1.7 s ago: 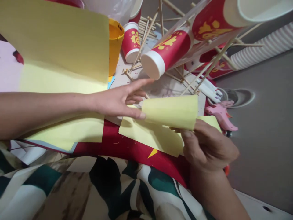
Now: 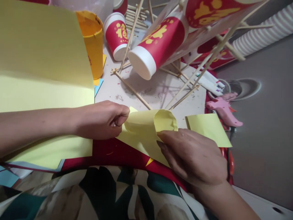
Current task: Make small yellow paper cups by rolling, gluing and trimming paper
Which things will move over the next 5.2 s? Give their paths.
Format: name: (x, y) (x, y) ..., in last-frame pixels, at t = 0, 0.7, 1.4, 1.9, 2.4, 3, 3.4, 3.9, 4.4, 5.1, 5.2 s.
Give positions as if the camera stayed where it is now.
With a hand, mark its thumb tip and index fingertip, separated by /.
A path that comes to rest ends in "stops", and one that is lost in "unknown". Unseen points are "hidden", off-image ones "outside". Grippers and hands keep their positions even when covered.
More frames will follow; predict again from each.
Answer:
rolled yellow paper tube: (151, 125) (148, 125) (151, 122) (150, 123) (146, 130) (149, 126) (146, 124) (146, 124) (146, 125) (135, 126) (133, 125)
left hand: (118, 129)/(116, 128) (132, 131)/(147, 97) unknown
right hand: (161, 141)/(155, 140) (161, 142)/(153, 130) (186, 117)/(171, 121) (156, 124)/(151, 126) (152, 128)/(147, 123) (152, 129)/(145, 125) (151, 127)/(147, 128) (182, 127)/(189, 97) (154, 147)/(164, 103) (128, 144)/(126, 107) (128, 145)/(126, 107)

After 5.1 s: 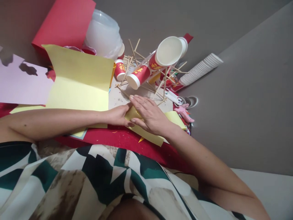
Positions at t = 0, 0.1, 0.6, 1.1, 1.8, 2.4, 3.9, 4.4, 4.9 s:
rolled yellow paper tube: (133, 113) (132, 113) (131, 114) (138, 111) (138, 111) (140, 110) (135, 106) (140, 114) (143, 113)
pink hot glue gun: (184, 113) (184, 113) (184, 113) (184, 113) (184, 113) (184, 113) hidden (174, 111) (175, 110)
left hand: (135, 126)/(140, 106) (134, 125)/(139, 105) (121, 116)/(141, 102) (123, 118)/(137, 101) (135, 120)/(151, 111) (139, 114)/(138, 116) (133, 92)/(133, 94) (139, 97)/(134, 97) (142, 101)/(136, 84)
right hand: (129, 121)/(128, 100) (129, 121)/(128, 100) (129, 120)/(127, 98) (168, 112)/(166, 95) (189, 135)/(190, 132) (196, 117)/(200, 114) unknown

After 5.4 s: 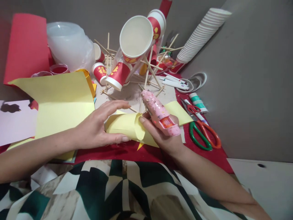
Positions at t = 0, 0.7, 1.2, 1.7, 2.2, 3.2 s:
rolled yellow paper tube: (125, 126) (128, 122) (119, 113) (119, 116) (123, 119) (124, 122)
pink hot glue gun: (159, 113) (163, 110) (165, 108) (166, 115) (158, 113) (163, 121)
left hand: (128, 139)/(130, 106) (120, 113)/(119, 103) (118, 114)/(115, 90) (122, 119)/(115, 91) (127, 123)/(119, 95) (115, 115)/(115, 106)
right hand: (141, 118)/(144, 122) (143, 114)/(147, 121) (145, 113)/(145, 112) (141, 121)/(141, 119) (136, 121)/(140, 124) (137, 129)/(138, 121)

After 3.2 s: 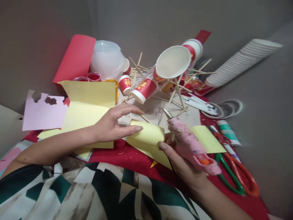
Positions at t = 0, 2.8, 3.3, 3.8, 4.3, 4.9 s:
rolled yellow paper tube: (146, 134) (141, 124) (140, 127) stops
pink hot glue gun: (191, 144) hidden (172, 145) (166, 144) (167, 142) (169, 141)
left hand: (144, 126)/(143, 117) (146, 140)/(146, 103) (145, 143)/(148, 118) stops

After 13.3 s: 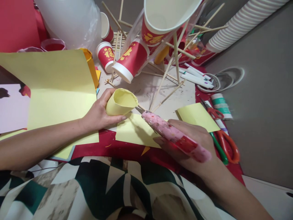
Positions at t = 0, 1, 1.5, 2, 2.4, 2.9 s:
rolled yellow paper tube: (122, 102) (125, 110) (126, 113) stops
pink hot glue gun: (174, 135) (172, 130) (167, 129) (166, 129) stops
left hand: (126, 118)/(122, 95) (126, 123)/(126, 100) (127, 125)/(128, 102) (127, 126)/(130, 103) stops
right hand: (155, 134)/(162, 142) (153, 129)/(163, 137) (150, 128)/(158, 134) (150, 129)/(159, 136) (147, 129)/(157, 136) (145, 129)/(158, 137)

